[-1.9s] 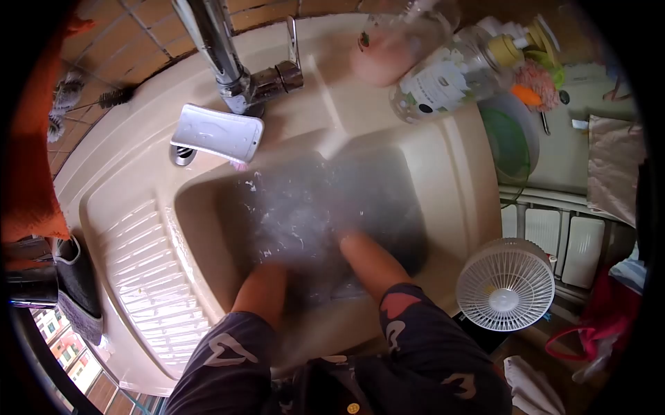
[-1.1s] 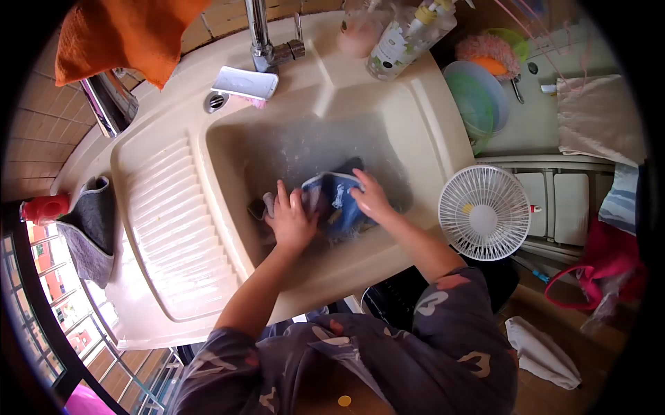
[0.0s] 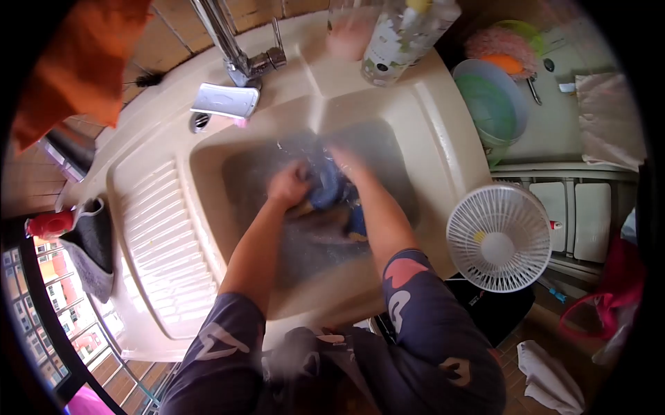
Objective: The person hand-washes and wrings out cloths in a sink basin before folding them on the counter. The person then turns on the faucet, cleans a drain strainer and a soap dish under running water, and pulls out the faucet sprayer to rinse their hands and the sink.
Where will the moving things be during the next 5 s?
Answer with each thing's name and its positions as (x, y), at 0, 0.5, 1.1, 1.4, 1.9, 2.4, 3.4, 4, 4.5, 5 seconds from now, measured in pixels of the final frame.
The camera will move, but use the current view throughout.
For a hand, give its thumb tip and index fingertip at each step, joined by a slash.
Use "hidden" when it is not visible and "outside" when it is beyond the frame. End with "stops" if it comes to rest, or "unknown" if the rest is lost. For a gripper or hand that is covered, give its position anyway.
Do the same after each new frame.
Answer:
blue, lilac and yellow fluffy mat: (324, 202) (323, 222) outside (279, 328) (344, 231) (342, 195) (314, 210) (301, 215) (308, 215) (314, 235)
left hand: (312, 183)/(303, 168) (303, 222)/(294, 173) unknown
right hand: (324, 149)/(329, 152) (336, 240)/(357, 173) (318, 285)/(319, 241) (359, 240)/(351, 215) (373, 215)/(369, 204) (344, 200)/(349, 191) (298, 218)/(291, 205) (303, 215)/(301, 193) (306, 174)/(315, 163) (318, 155)/(316, 157)

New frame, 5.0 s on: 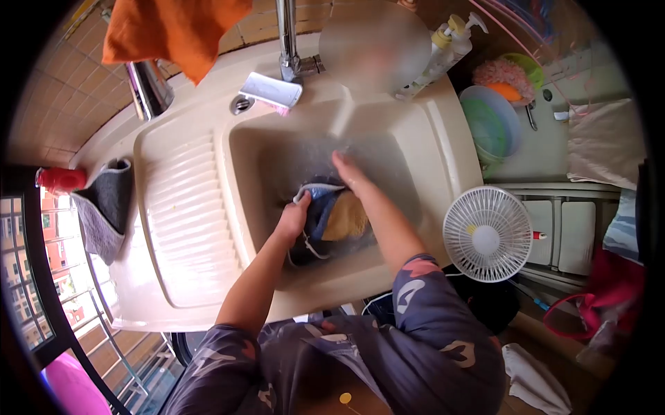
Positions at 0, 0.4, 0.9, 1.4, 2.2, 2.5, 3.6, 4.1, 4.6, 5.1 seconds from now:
blue, lilac and yellow fluffy mat: (327, 220) (326, 212) (313, 214) (307, 194) (340, 215) (304, 230) (336, 191) (333, 183) (334, 211) (202, 184)
left hand: (306, 191)/(310, 206) (311, 218)/(307, 198) (315, 182)/(306, 178) (316, 170)/(294, 167) (625, 132)/(525, 101) (196, 103)/(213, 77) (328, 187)/(317, 173) (322, 174)/(319, 172) (297, 225)/(299, 215) (203, 166)/(257, 147)
right hand: (339, 151)/(335, 154) (323, 227)/(315, 208) (318, 178)/(320, 168) (326, 154)/(332, 151) (382, 196)/(387, 176) (402, 217)/(406, 192) (334, 186)/(336, 179) (352, 170)/(356, 166) (365, 194)/(368, 186) (169, 276)/(169, 252)

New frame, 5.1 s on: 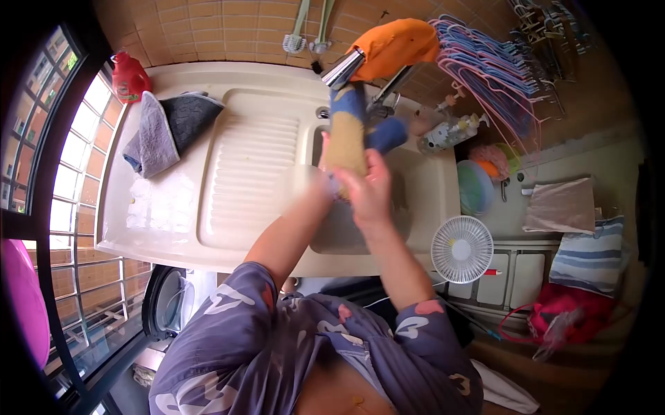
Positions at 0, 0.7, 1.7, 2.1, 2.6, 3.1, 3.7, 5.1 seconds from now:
blue, lilac and yellow fluffy mat: (350, 140) (243, 156) (235, 165) (236, 160) (246, 149) (260, 157) (258, 157) (253, 145)
left hand: (329, 134)/(359, 142) (238, 158)/(211, 137) (246, 214)/(238, 175) (250, 187)/(238, 173) (253, 157)/(243, 170) (258, 138)/(244, 155) (246, 138)/(245, 141) (252, 134)/(245, 148)
right hand: (337, 170)/(347, 157) (274, 176)/(295, 162) (261, 201)/(254, 188) (227, 198)/(247, 162) (247, 175)/(266, 153) (344, 163)/(347, 163) (353, 202)/(355, 202) (249, 186)/(261, 140)

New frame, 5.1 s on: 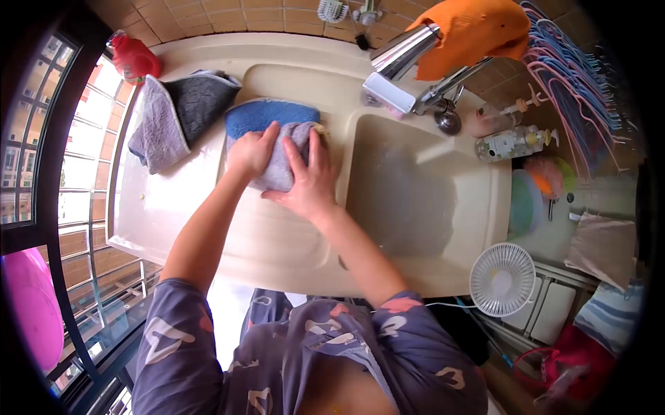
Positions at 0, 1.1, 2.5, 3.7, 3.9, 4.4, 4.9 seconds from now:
blue, lilac and yellow fluffy mat: (276, 143) (252, 192) (245, 232) (257, 219) (257, 234) (247, 236) (256, 216)
left hand: (276, 127)/(268, 142) (258, 204)/(256, 180) (248, 263)/(239, 229) (238, 195)/(244, 196) (243, 227)/(242, 213) (251, 260)/(246, 229) (255, 223)/(252, 202)
right hand: (270, 197)/(285, 140) (257, 221)/(272, 179) (241, 266)/(246, 236) (248, 187)/(253, 181) (247, 213)/(256, 196) (256, 255)/(263, 234) (266, 209)/(265, 195)

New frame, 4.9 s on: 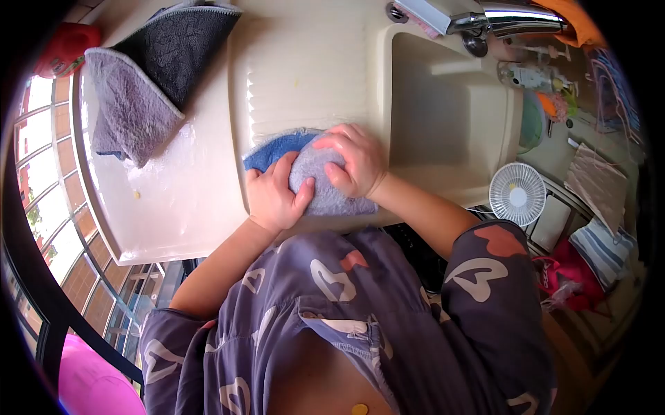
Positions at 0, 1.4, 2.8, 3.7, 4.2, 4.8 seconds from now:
blue, lilac and yellow fluffy mat: (314, 174) (332, 170) (312, 207) (335, 202) (361, 184) (360, 179)
left hand: (313, 182)/(298, 155) (298, 171)/(292, 158) (137, 207)/(132, 199) (174, 181)/(169, 178) (297, 90)/(292, 85) (301, 91)/(300, 90)
right hand: (328, 165)/(322, 147) (444, 186)/(441, 184) (316, 215)/(324, 187) (333, 217)/(343, 185) (344, 215)/(351, 184) (348, 213)/(355, 183)

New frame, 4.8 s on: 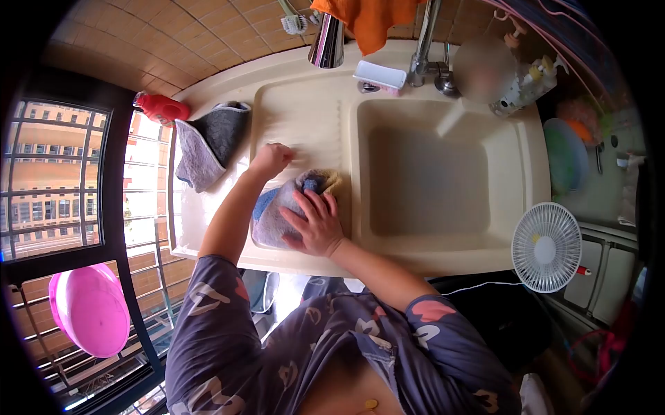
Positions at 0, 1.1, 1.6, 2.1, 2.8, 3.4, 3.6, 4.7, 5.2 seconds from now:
blue, lilac and yellow fluffy mat: (294, 210) (280, 211) (288, 206) (289, 205) (283, 206) (279, 205) (279, 202) (271, 207) (265, 219)
left hand: (288, 158)/(289, 158) (289, 158)/(286, 156) (310, 105)/(314, 104) (313, 110)/(313, 112) (314, 109)/(315, 110) (240, 85)/(241, 84) (237, 91)/(237, 89) (220, 70)/(222, 71) (219, 117)/(209, 116)
right hand: (286, 235)/(285, 209) (283, 235)/(282, 210) (283, 234)/(286, 209) (285, 235)/(286, 209) (283, 234)/(284, 209) (283, 231)/(283, 208) (283, 231)/(285, 207) (280, 234)/(287, 207) (273, 237)/(278, 209)

